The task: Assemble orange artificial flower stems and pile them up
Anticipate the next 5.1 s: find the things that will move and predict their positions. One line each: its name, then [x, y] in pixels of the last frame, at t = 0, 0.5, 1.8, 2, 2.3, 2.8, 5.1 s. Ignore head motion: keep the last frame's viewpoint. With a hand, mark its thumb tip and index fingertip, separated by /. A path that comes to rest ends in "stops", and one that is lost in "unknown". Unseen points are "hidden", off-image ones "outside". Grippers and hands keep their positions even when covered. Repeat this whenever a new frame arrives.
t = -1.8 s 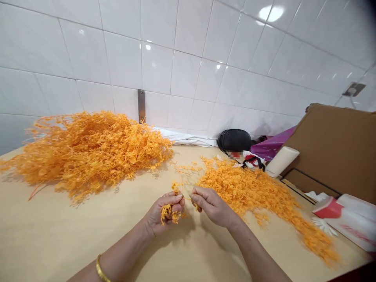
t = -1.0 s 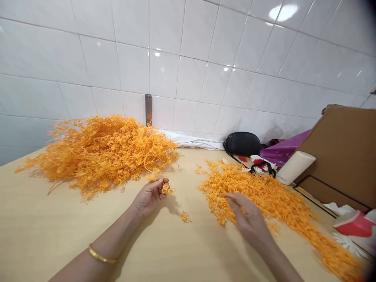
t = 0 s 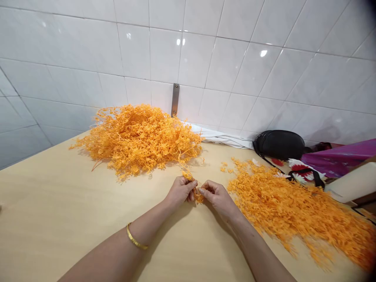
orange artificial flower stem: [193, 186] [198, 188] [183, 176] [184, 176] [186, 179] [189, 181] [195, 182]
left hand: [201, 181]/[197, 190] [202, 192]/[199, 190] [184, 177]/[185, 174] [189, 181]/[189, 176] [194, 183]/[192, 181] [199, 187]/[195, 187] [198, 195]/[198, 195]
right hand: [198, 188]/[201, 194] [205, 184]/[205, 192] [229, 178]/[227, 180] [206, 204]/[212, 207] [214, 185]/[215, 188] [201, 195]/[208, 206] [205, 189]/[203, 179]

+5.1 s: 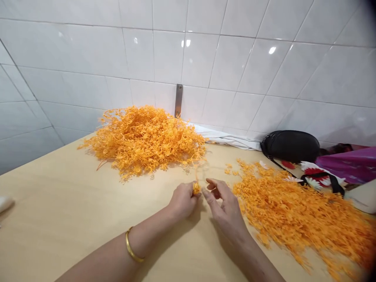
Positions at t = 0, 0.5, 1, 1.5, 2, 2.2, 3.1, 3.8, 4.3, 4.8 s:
orange artificial flower stem: [197, 183] [206, 187] [209, 188] [209, 191] [208, 194] [207, 193] [201, 195] [206, 188] [205, 193] [205, 193]
left hand: [199, 197]/[199, 198] [206, 194]/[205, 198] [205, 194]/[200, 198] [204, 201]/[204, 198] [207, 200]/[203, 201] [209, 195]/[203, 200] [200, 193]/[192, 199] [203, 188]/[200, 199] [205, 189]/[201, 201] [208, 194]/[197, 203]
right hand: [206, 191]/[205, 181] [212, 192]/[210, 189] [213, 187]/[215, 193] [209, 194]/[209, 194] [219, 185]/[219, 188] [207, 192]/[207, 197] [238, 183]/[240, 193] [200, 193]/[205, 190] [199, 197]/[204, 195] [203, 201]/[200, 208]

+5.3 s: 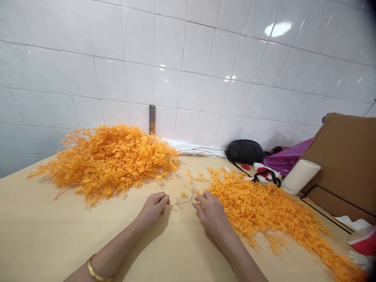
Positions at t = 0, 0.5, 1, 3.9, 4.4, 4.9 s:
orange artificial flower stem: [180, 196] [185, 159] [199, 134] hidden hidden hidden
left hand: [172, 195]/[169, 206] [182, 155]/[174, 168] [185, 133]/[184, 144] [125, 157]/[124, 160] [82, 125]/[83, 131] [105, 128]/[102, 135]
right hand: [197, 204]/[196, 205] [184, 208]/[182, 199] [185, 207]/[185, 198] [136, 165]/[132, 156] [117, 167]/[116, 149] [119, 168]/[121, 155]

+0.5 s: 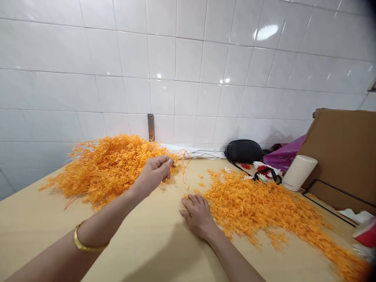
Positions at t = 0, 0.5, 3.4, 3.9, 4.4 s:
orange artificial flower stem: [179, 163] [188, 140] hidden hidden hidden
left hand: [176, 160]/[170, 172] [176, 140]/[176, 149] [127, 165]/[126, 168] [86, 138]/[88, 144] [107, 140]/[105, 146]
right hand: [185, 210]/[183, 201] [186, 209]/[186, 200] [137, 171]/[133, 164] [120, 175]/[119, 158] [122, 176]/[123, 164]

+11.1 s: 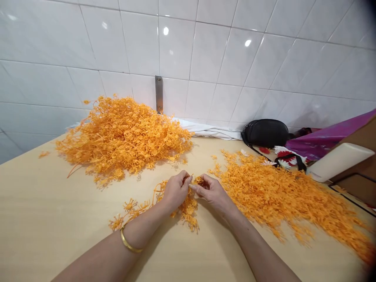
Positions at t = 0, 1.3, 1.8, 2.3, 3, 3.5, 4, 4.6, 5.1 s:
branched orange artificial flower stem: [181, 204] [153, 212] [173, 183] [181, 177] [191, 183] [191, 183] [189, 179] [200, 194] [199, 193]
left hand: [190, 177]/[188, 185] [121, 186]/[125, 186] [171, 180]/[169, 185] [181, 173]/[183, 172] [195, 185]/[195, 178] [200, 184]/[200, 179] [194, 182]/[192, 175] [201, 190]/[201, 192] [199, 189]/[196, 186]
right hand: [193, 184]/[202, 187] [190, 186]/[193, 175] [204, 157]/[204, 149] [189, 180]/[189, 180] [197, 179]/[195, 181] [208, 173]/[207, 177] [235, 172]/[232, 164] [197, 178]/[200, 183] [200, 178]/[199, 180]

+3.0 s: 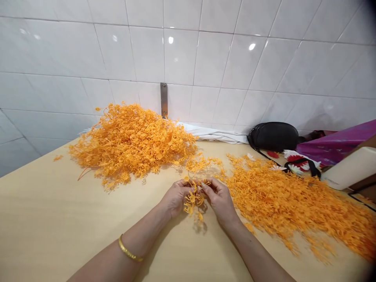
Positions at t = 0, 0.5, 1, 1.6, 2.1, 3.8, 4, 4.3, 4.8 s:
branched orange artificial flower stem: [196, 188] [195, 188] [193, 184] [204, 200] [203, 198] [200, 191] [202, 188] [200, 181] [198, 190]
left hand: [200, 190]/[200, 183] [204, 190]/[204, 184] [198, 187]/[196, 180] [206, 196]/[206, 197] [203, 194]/[200, 192] [198, 195]/[192, 191] [196, 189]/[192, 188] [195, 187]/[189, 183] [195, 189]/[190, 183]
right hand: [201, 184]/[199, 185] [212, 178]/[211, 182] [241, 177]/[238, 169] [201, 183]/[205, 188] [205, 183]/[203, 185] [245, 169]/[246, 173] [245, 172]/[246, 167] [227, 172]/[221, 176] [201, 189]/[199, 194]

